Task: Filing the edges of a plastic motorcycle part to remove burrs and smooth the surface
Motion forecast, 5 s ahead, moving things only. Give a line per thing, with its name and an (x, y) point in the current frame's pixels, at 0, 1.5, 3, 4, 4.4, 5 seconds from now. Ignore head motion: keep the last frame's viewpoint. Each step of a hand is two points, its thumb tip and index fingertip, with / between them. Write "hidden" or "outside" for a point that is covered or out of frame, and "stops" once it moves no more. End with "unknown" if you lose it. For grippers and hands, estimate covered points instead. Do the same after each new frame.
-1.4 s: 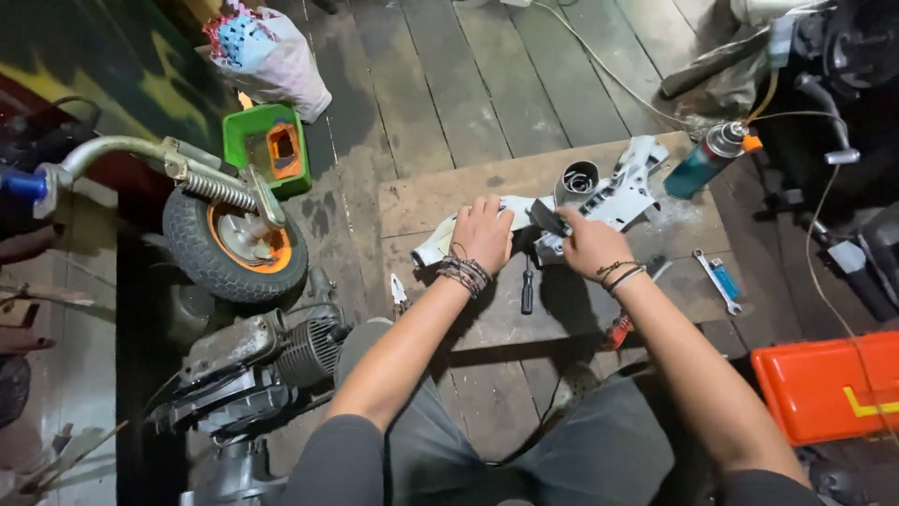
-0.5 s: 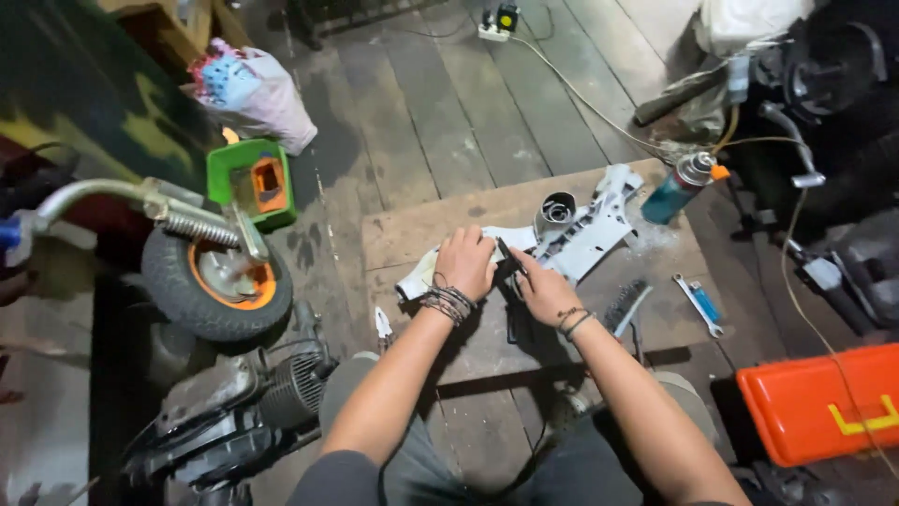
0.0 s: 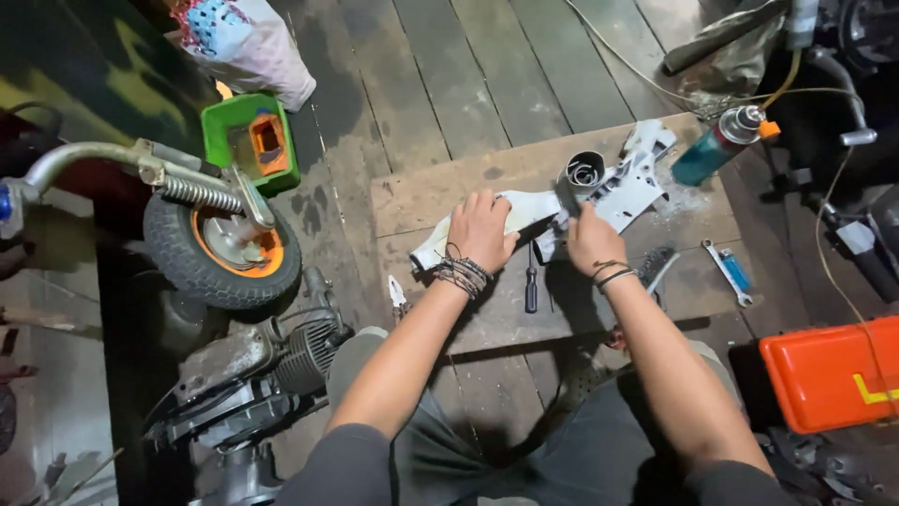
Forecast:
dark flat metal file: (576, 214) (551, 224) (557, 223) (554, 206) (552, 209) (587, 210)
right hand: (573, 223)/(581, 208) (551, 236)/(562, 236) (553, 233)/(565, 232) (551, 218)/(562, 226) (549, 222)/(559, 231) (584, 224)/(598, 232)

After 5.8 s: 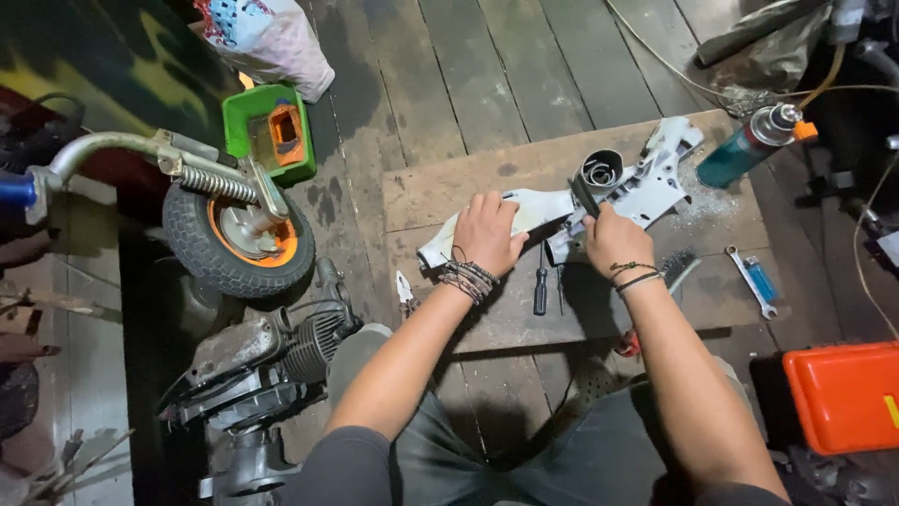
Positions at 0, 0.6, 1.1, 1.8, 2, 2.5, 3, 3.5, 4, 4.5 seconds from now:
dark flat metal file: (591, 208) (554, 223) (585, 208) (576, 209) (568, 207) (549, 221) (574, 219) (575, 220) (564, 242) (578, 224)
right hand: (589, 220)/(602, 220) (552, 236)/(558, 243) (580, 218)/(591, 228) (573, 219)/(583, 228) (563, 219)/(573, 232) (544, 233)/(553, 240) (570, 231)/(585, 242) (567, 230)/(578, 251) (555, 246)/(580, 281) (572, 231)/(584, 259)

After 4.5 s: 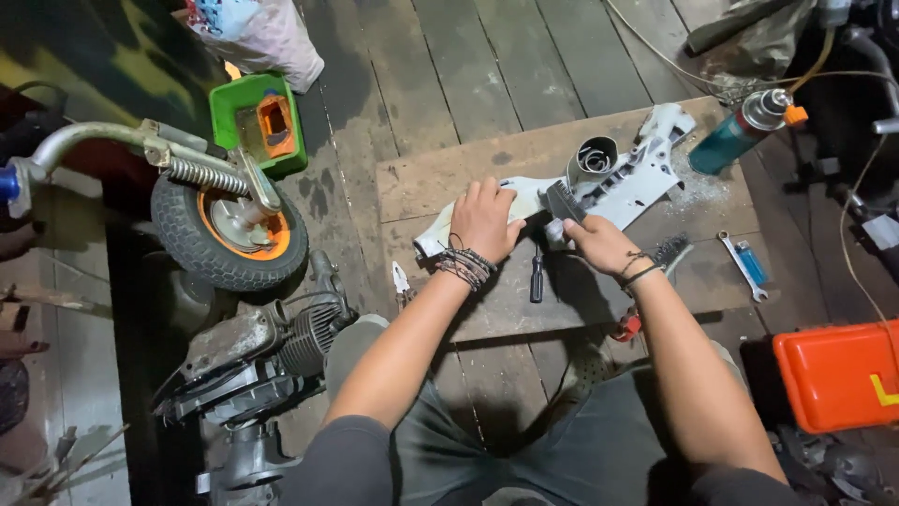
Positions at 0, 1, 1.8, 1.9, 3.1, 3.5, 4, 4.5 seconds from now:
dark flat metal file: (570, 215) (571, 198) (573, 202) (578, 195) (568, 206) (558, 217) (558, 211) (589, 192)
right hand: (564, 222)/(576, 250) (559, 205)/(578, 228) (575, 219)/(587, 217) (579, 212)/(591, 215) (579, 231)/(580, 221) (568, 239)/(565, 216) (566, 231)/(567, 205) (591, 212)/(595, 187)

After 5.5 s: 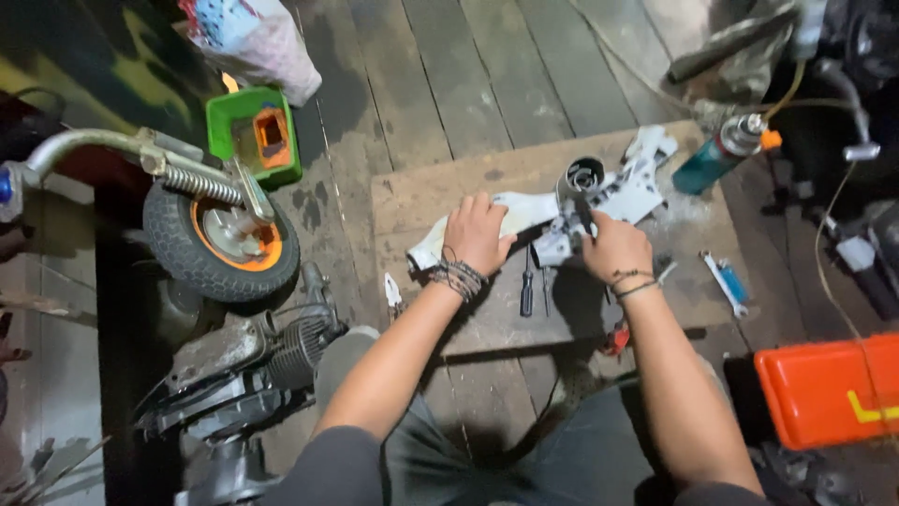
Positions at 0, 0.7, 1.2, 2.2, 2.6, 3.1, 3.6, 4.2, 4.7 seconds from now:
dark flat metal file: (586, 218) (580, 217) (568, 220) (557, 216) (558, 213) (557, 210) (559, 225) (496, 223) (471, 258)
left hand: (512, 239)/(502, 210) (512, 241)/(503, 211) (513, 240)/(503, 211) (514, 240)/(505, 210) (516, 241)/(507, 211) (516, 240)/(507, 209) (515, 240)/(505, 211) (505, 217)/(488, 215) (464, 233)/(454, 236)
right hand: (588, 237)/(593, 217) (584, 238)/(590, 221) (573, 240)/(573, 215) (564, 249)/(560, 194) (565, 245)/(563, 191) (562, 236)/(564, 183) (565, 247)/(574, 212) (497, 252)/(503, 229) (498, 252)/(498, 196)

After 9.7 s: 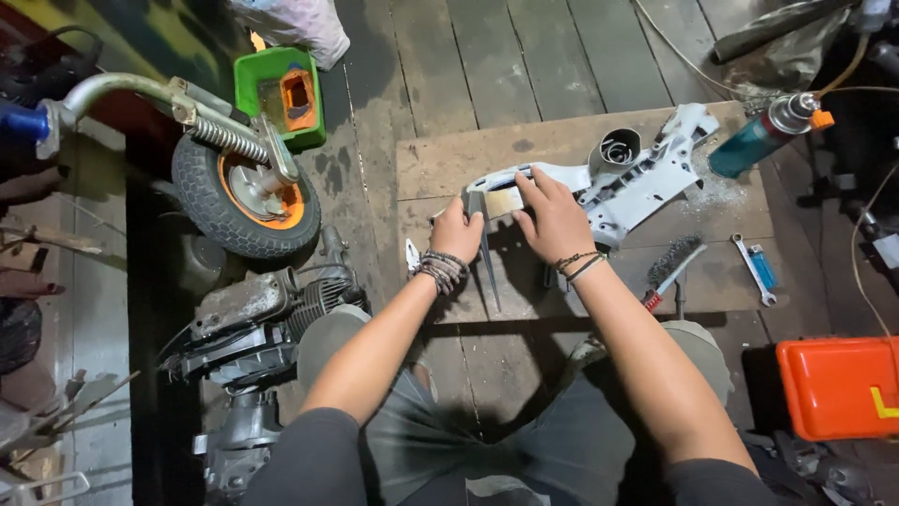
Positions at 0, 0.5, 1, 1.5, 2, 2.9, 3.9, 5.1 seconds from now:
left hand: (479, 215)/(469, 222) (480, 218)/(470, 223) (478, 211)/(469, 215) (473, 208)/(455, 198) (473, 200)/(458, 191) (472, 200)/(467, 207) (470, 204)/(460, 199) (474, 208)/(453, 195)

